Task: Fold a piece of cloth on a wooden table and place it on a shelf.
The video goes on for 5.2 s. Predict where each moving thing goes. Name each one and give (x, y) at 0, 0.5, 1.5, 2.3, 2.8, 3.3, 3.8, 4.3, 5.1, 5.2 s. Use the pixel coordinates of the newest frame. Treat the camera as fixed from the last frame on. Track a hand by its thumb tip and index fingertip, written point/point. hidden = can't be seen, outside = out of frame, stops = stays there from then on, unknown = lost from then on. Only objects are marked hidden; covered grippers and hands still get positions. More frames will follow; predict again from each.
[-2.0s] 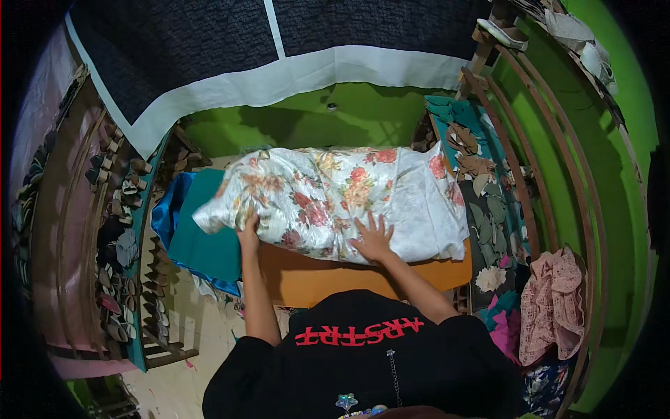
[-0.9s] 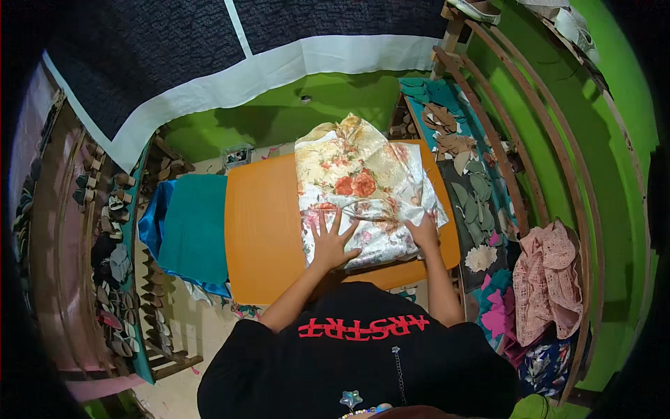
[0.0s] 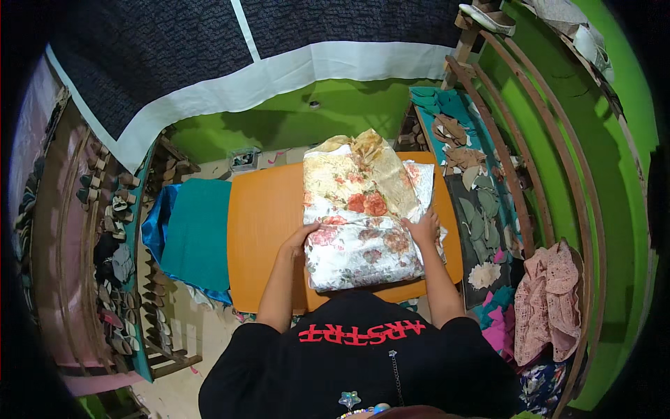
white floral satin cloth: (366, 214) (340, 193) (352, 220) (342, 253) (349, 228) (357, 229) (350, 218) (351, 160) (341, 217) (342, 216)
left hand: (319, 227)/(322, 228) (301, 192)/(310, 184) (351, 282)/(363, 272) (302, 240)/(319, 258) (301, 247)/(285, 237) (300, 241)/(304, 246) (303, 230)/(301, 215) (331, 227)/(340, 215) (298, 245)/(309, 222) (301, 245)/(314, 220)
right hand: (404, 223)/(433, 210) (401, 203)/(418, 199) (380, 285)/(381, 259) (395, 267)/(387, 257) (374, 204)/(375, 190) (351, 238)/(357, 214) (356, 226)/(361, 199) (397, 221)/(404, 207) (385, 226)/(375, 213) (382, 225)/(370, 214)

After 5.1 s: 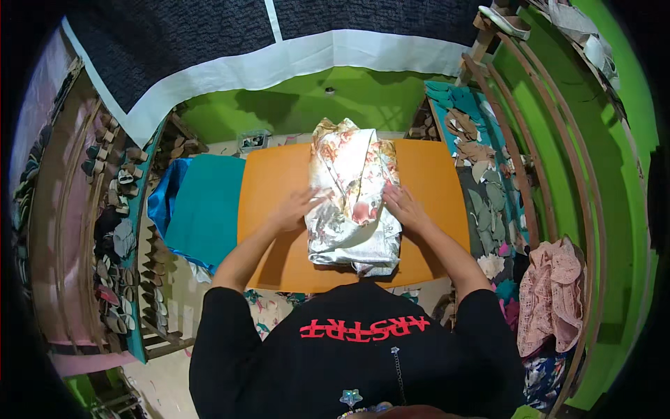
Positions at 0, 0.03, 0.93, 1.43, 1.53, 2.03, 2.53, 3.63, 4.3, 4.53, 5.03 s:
white floral satin cloth: (354, 197) (355, 196) (362, 199) (356, 201) (354, 206) (353, 213) (378, 235) (543, 212) (545, 216) (556, 210) (550, 211)
left hand: (309, 223)/(322, 199) (312, 223)/(327, 198) (326, 203)/(329, 202) (327, 197)/(333, 205) (330, 196)/(334, 207) (345, 183)/(341, 174) (390, 200)/(387, 208) (540, 193)/(532, 177) (540, 186)/(531, 169) (552, 236)/(563, 218) (536, 252)/(548, 233)
right hand: (396, 208)/(388, 195) (393, 208)/(383, 195) (392, 226)/(392, 220) (353, 187)/(367, 143) (360, 189)/(375, 157) (360, 197)/(366, 181) (394, 227)/(393, 218) (564, 235)/(558, 235) (547, 246)/(563, 246) (550, 269)/(563, 266) (529, 262)/(552, 259)

